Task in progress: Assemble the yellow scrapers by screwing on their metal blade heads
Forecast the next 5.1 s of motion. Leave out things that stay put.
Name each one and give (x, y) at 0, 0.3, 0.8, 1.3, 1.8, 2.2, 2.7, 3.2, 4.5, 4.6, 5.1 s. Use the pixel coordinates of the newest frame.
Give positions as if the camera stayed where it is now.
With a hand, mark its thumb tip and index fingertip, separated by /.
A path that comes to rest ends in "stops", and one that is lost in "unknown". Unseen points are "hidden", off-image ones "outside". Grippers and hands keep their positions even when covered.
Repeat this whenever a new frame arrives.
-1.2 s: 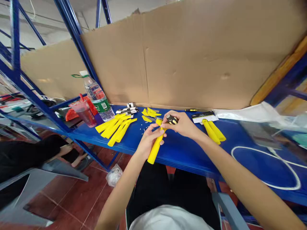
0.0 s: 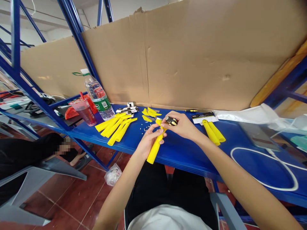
yellow scraper with metal blade: (157, 142) (156, 138) (155, 137) (156, 138) (155, 137) (156, 138) (156, 138) (156, 137) stops
black and yellow screwdriver: (171, 121) (178, 112) (156, 88) (170, 97) (166, 96) (163, 101) (160, 102) (157, 100) (159, 101) stops
left hand: (165, 131)/(159, 126) (159, 127)/(157, 122) (158, 127)/(154, 124) (159, 127)/(155, 124) (159, 127)/(156, 124) (160, 127)/(156, 124) (161, 128)/(156, 124) (159, 127)/(154, 124) (157, 126)/(153, 122) stops
right hand: (161, 124)/(163, 124) (166, 112)/(169, 109) (148, 96)/(149, 86) (165, 99)/(169, 90) (164, 104)/(165, 97) (161, 107)/(161, 100) (154, 108)/(158, 103) (155, 108)/(154, 102) (158, 108)/(157, 103) (161, 110)/(157, 104) (159, 109)/(156, 102)

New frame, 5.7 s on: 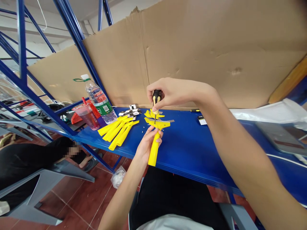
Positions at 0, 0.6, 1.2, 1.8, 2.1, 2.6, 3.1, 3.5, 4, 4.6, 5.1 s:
yellow scraper with metal blade: (155, 141) (156, 140) (155, 140) (155, 139) (155, 139) (156, 140) (154, 139) (154, 140) (154, 139) (153, 139) (143, 135)
black and yellow screwdriver: (156, 103) (155, 104) (154, 104) (155, 103) (154, 104) (154, 101) (155, 103) (155, 105) (158, 106) (162, 89) (171, 108)
left hand: (158, 129)/(154, 125) (158, 129)/(153, 126) (158, 129)/(153, 126) (157, 129)/(153, 126) (157, 129)/(152, 126) (158, 129)/(152, 125) (157, 129)/(152, 126) (156, 129)/(151, 126) (156, 128)/(150, 126) (154, 128)/(148, 124) (141, 127)/(136, 124)
right hand: (153, 113)/(154, 104) (154, 114)/(150, 105) (152, 112)/(153, 103) (153, 111)/(154, 104) (151, 112)/(151, 104) (150, 109)/(151, 101) (152, 110)/(152, 103) (152, 114)/(155, 108) (157, 115)/(154, 106) (154, 94)/(158, 87) (170, 113)/(170, 110)

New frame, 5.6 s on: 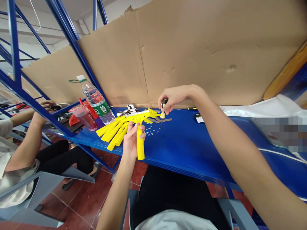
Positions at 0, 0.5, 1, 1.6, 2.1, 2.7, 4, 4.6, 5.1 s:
black and yellow screwdriver: (163, 110) (166, 95) (168, 84) (163, 96) (160, 98) stops
left hand: (138, 125)/(132, 122) (139, 124)/(133, 121) (145, 125)/(141, 122) (145, 125)/(143, 121) stops
right hand: (164, 114)/(162, 111) (166, 101)/(164, 97) (169, 89)/(167, 84) (163, 102)/(161, 98) (161, 105)/(159, 101) (161, 107)/(159, 102) (162, 102)/(160, 101) (161, 104)/(160, 102) (159, 106)/(159, 103)

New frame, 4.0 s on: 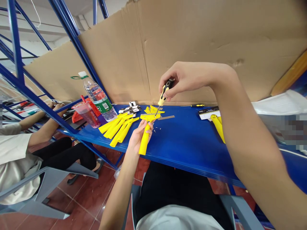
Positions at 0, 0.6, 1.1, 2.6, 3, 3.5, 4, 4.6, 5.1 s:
black and yellow screwdriver: (164, 94) (164, 95) (163, 96) (155, 98) (155, 98) (154, 99) (156, 100) (150, 100) (149, 101)
left hand: (147, 122)/(147, 115) (148, 122)/(147, 115) (148, 122)/(147, 117) (149, 122)/(145, 119) (149, 123)/(144, 120) (149, 124)/(146, 119) (149, 123)/(144, 121) (146, 123)/(141, 121) (147, 124)/(142, 122)
right hand: (165, 98)/(163, 97) (165, 99)/(164, 98) (163, 101)/(163, 99) (153, 107)/(154, 100) (154, 107)/(153, 99) (154, 107)/(153, 100) (157, 106)/(154, 99) (150, 105)/(149, 102) (148, 107)/(144, 100)

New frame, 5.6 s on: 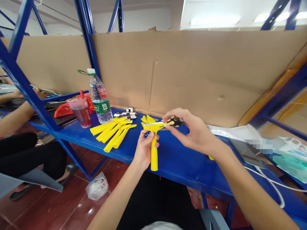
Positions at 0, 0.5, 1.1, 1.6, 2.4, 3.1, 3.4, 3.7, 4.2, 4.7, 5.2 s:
yellow scraper with metal blade: (154, 144) (165, 149) (170, 155) (172, 157) (169, 155) (170, 156) (169, 155) (168, 153) (164, 152) stops
black and yellow screwdriver: (170, 123) (217, 147) (210, 148) (215, 149) (208, 149) (211, 145) (210, 146) (204, 140) (184, 120) (183, 118) (181, 118)
left hand: (156, 133)/(148, 131) (172, 143)/(157, 140) (175, 143)/(166, 140) (179, 147)/(169, 142) (177, 144)/(166, 140) (178, 146)/(169, 141) (177, 145)/(167, 140) (174, 143)/(165, 139) (169, 140)/(162, 136) stops
right hand: (169, 128)/(165, 119) (209, 149)/(226, 142) (207, 148)/(209, 146) (212, 149)/(216, 142) (209, 152)/(206, 144) (205, 148)/(215, 140) (206, 147)/(208, 143) (201, 137)/(204, 135) (181, 126)/(175, 120) (181, 122)/(175, 116) (176, 117)/(179, 117)

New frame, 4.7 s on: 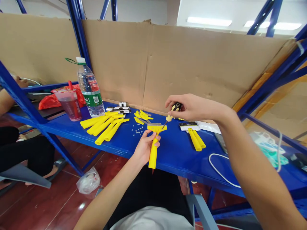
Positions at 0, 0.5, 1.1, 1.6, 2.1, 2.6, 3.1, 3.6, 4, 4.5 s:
right hand: (170, 115)/(166, 110) (167, 111)/(169, 111) (165, 116)/(166, 106) (164, 118)/(164, 103) (163, 117)/(164, 100) (165, 116)/(176, 99) (165, 116)/(169, 97) (167, 117)/(167, 103) (164, 118)/(168, 103) (168, 117)/(173, 102)

